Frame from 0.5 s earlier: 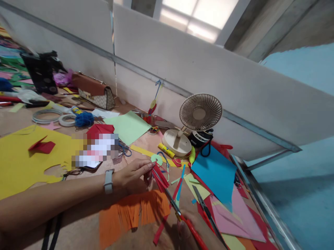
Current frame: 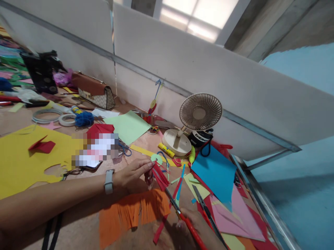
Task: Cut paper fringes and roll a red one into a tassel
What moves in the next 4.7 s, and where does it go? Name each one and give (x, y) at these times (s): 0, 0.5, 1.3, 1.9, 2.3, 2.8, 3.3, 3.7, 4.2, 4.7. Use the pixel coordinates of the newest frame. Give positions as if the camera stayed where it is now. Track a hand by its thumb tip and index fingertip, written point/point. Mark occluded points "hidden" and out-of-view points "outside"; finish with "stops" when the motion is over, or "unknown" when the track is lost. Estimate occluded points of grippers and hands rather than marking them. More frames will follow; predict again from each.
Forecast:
red fringed paper: (160, 177) (157, 164) (168, 179) (165, 176) (163, 174) (162, 173) (160, 175) (165, 174) (163, 177) (167, 166)
red-handled scissors: (182, 217) (197, 206) (202, 206) stops
left hand: (156, 164)/(152, 178) (152, 153)/(151, 166) (156, 177)/(161, 181) (158, 167)/(159, 173) (159, 166)/(163, 163) (159, 167)/(162, 163) (157, 167)/(161, 163) (155, 168)/(157, 169) (157, 167)/(160, 171) (153, 159)/(154, 161)
right hand: (172, 223)/(173, 226) (192, 212)/(194, 217) (191, 173)/(187, 165) (170, 159)/(166, 166) (164, 163)/(163, 167) (164, 164)/(162, 168) (164, 163)/(163, 167) (168, 160)/(169, 165) (163, 164)/(163, 170) (180, 156)/(179, 159)

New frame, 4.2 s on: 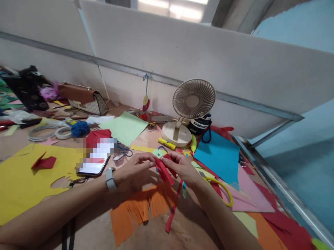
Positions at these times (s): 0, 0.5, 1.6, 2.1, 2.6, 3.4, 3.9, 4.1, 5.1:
red fringed paper: (164, 171) (167, 159) (167, 151) (165, 152) (167, 155) (166, 164) (159, 168) (158, 170) (157, 175)
left hand: (157, 162)/(160, 165) (152, 155)/(154, 157) (140, 148)/(140, 149) (141, 147)/(140, 148) (145, 150)/(142, 154) (151, 156)/(148, 161) (158, 165)/(155, 172) (157, 166)/(154, 173) (155, 172)/(157, 171)
right hand: (162, 159)/(164, 164) (177, 148)/(178, 151) (191, 142)/(193, 144) (189, 142)/(188, 145) (183, 145)/(183, 149) (174, 152)/(175, 157) (164, 163)/(160, 164) (162, 167)/(159, 168) (162, 170)/(158, 172)

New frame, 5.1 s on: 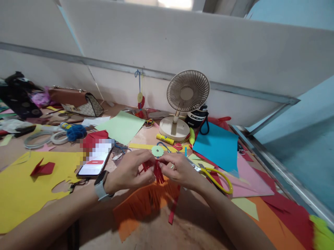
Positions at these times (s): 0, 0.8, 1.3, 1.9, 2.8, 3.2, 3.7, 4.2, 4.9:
red fringed paper: (156, 170) (153, 171) (155, 166) (151, 171) (148, 171) (154, 162) (160, 164) (156, 165) (154, 163)
left hand: (153, 167)/(156, 166) (155, 158)/(156, 160) (150, 156)/(154, 156) (153, 159)/(155, 162) (152, 159)/(154, 161) (149, 154)/(152, 152) (159, 163)/(163, 159) (159, 162)/(162, 158) (154, 153)/(157, 154)
right hand: (160, 165)/(157, 167) (161, 156)/(164, 164) (162, 153)/(165, 160) (157, 157)/(158, 163) (157, 157)/(157, 162) (161, 152)/(163, 156) (161, 153)/(161, 158) (162, 151)/(160, 160) (159, 152)/(154, 148)

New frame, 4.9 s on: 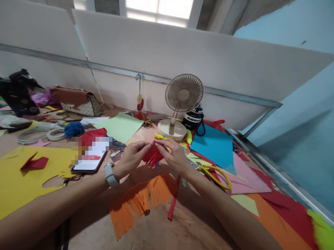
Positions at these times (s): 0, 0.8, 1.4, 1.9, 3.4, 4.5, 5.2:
red fringed paper: (153, 156) (151, 148) (141, 141) (150, 174) (154, 167) (153, 161) (152, 160)
blue yarn loop with green paper disc: (156, 143) (156, 143) (157, 154) (158, 154) (158, 148) (158, 147) (159, 146)
left hand: (153, 145)/(156, 148) (148, 140)/(150, 141) (137, 132)/(139, 134) (150, 160)/(151, 163) (152, 154)/(156, 155) (152, 151)/(155, 151) (151, 149)/(153, 151)
right hand: (158, 145)/(153, 142) (162, 140)/(158, 138) (164, 160)/(161, 158) (163, 159)/(160, 160) (161, 154)/(158, 154) (161, 151)/(159, 151) (163, 148)/(158, 147)

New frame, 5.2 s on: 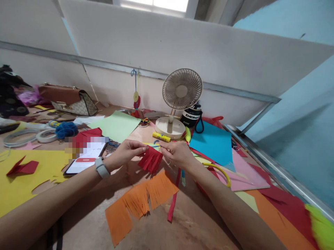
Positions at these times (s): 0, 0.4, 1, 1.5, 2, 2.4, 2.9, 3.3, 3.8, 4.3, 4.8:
red fringed paper: (150, 160) (149, 154) (153, 170) (149, 165) (149, 175) (150, 171) (146, 163) (144, 168) stops
blue yarn loop with green paper disc: (157, 145) (162, 145) (160, 157) (151, 148) (157, 159) (159, 156) (155, 152) (146, 154) (146, 155) (148, 164) (148, 165)
left hand: (149, 149)/(151, 150) (146, 144)/(148, 145) (149, 156)/(152, 157) (145, 153)/(147, 153) (148, 159)/(150, 160) (148, 154)/(151, 155) (146, 151)/(148, 153) (146, 152)/(149, 155) stops
right hand: (161, 148)/(156, 146) (171, 144)/(173, 146) (158, 155)/(145, 152) (155, 156)/(147, 153) (154, 156)/(147, 154) (154, 150)/(156, 154) (153, 149)/(155, 151) (148, 157)/(149, 159) (147, 160)/(149, 163) (152, 169)/(154, 172) (154, 170)/(155, 172)

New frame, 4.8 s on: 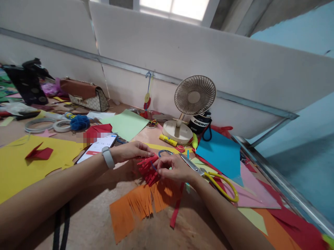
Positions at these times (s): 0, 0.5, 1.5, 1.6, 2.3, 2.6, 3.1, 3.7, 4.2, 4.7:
blue yarn loop with green paper disc: (156, 167) (155, 166) (156, 163) (156, 163) (154, 165) hidden hidden hidden (159, 157) (160, 154)
right hand: (160, 173)/(162, 175) (157, 168)/(159, 170) (156, 160)/(158, 163) (156, 162)/(158, 164) (156, 166)/(158, 168) (155, 163)/(157, 165) (154, 162)/(156, 164) (154, 164)/(156, 167) (155, 160)/(157, 157) (155, 161)/(158, 161)

